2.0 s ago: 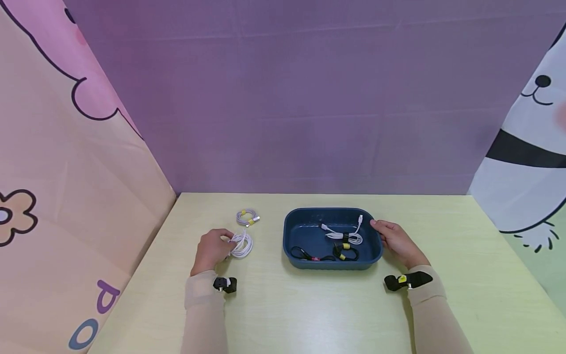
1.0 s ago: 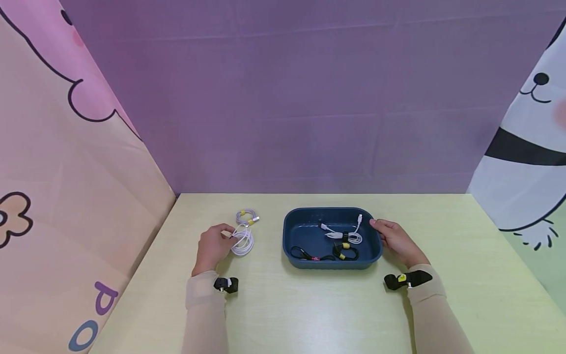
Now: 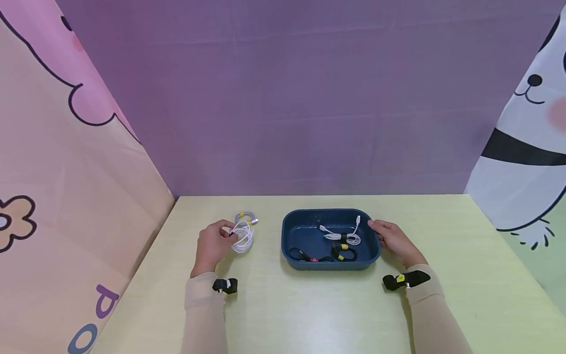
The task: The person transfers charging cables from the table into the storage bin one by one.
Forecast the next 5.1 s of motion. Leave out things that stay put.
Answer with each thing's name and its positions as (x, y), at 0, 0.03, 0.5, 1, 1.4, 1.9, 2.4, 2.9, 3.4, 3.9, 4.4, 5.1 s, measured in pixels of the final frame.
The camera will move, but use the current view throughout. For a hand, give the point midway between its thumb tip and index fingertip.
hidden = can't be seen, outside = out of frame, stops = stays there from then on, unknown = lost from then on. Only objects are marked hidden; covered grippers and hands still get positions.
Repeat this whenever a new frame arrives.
white coiled cable with black tie: (241, 237) (241, 237) (243, 233) (246, 230) (248, 229) (249, 227) (251, 226) (253, 226) (254, 225) stops
left hand: (230, 230) (230, 230) (232, 226) (235, 222) (236, 222) (238, 220) (240, 220) (241, 219) (243, 218) stops

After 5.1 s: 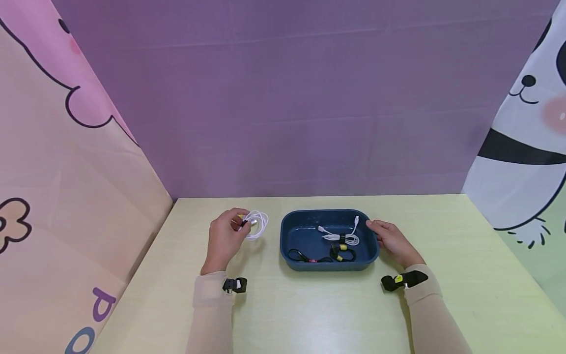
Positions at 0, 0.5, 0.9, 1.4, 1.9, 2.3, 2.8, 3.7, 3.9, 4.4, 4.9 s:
white coiled cable with black tie: (256, 225) (256, 225) (259, 225) (260, 225) (261, 225) (262, 224) (264, 224) (266, 224) stops
left hand: (243, 218) (244, 218) (246, 218) (247, 217) (248, 217) (250, 217) (251, 217) (254, 216) stops

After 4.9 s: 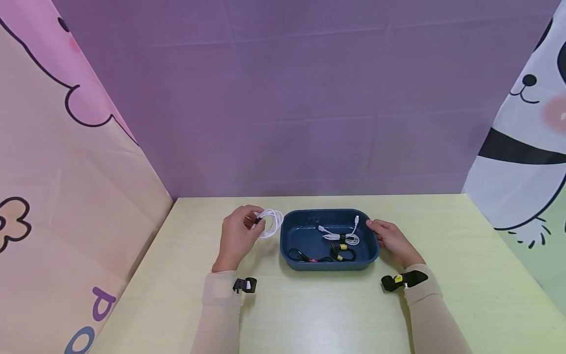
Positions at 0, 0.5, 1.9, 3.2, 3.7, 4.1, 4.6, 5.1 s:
white coiled cable with black tie: (270, 223) (272, 223) (280, 224) (292, 229) (295, 231) (300, 234) (304, 235) (305, 237)
left hand: (257, 215) (260, 215) (267, 216) (278, 220) (282, 221) (287, 224) (292, 226) (293, 227)

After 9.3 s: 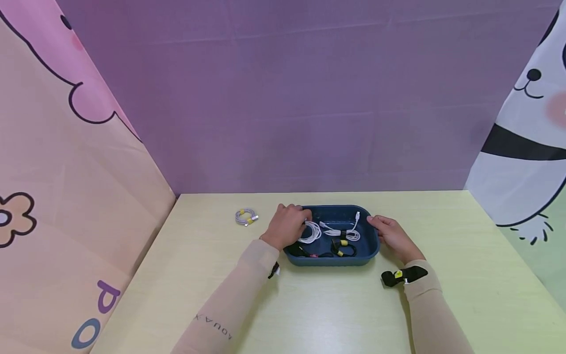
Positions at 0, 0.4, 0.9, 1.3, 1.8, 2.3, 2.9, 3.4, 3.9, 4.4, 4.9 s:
left hand: (300, 222) (299, 221) (298, 220) (297, 221) (297, 223) (296, 221) (272, 203) (251, 207) (245, 210) (244, 213) (246, 215)

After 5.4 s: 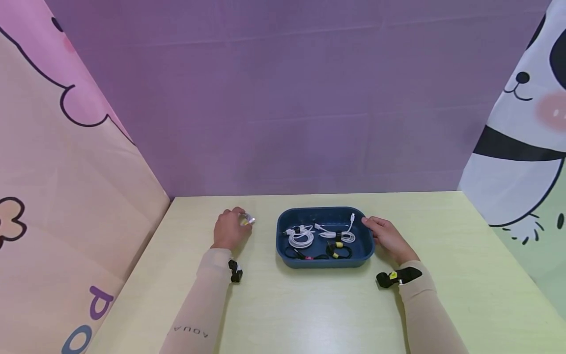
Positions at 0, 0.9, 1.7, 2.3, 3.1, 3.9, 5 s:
grey coiled cable with yellow ties: (245, 219) (248, 218) (249, 215) (249, 212) (251, 211) (254, 211) (259, 211)
left hand: (240, 218) (246, 216) (247, 213) (248, 210) (250, 209) (254, 208) (259, 208)

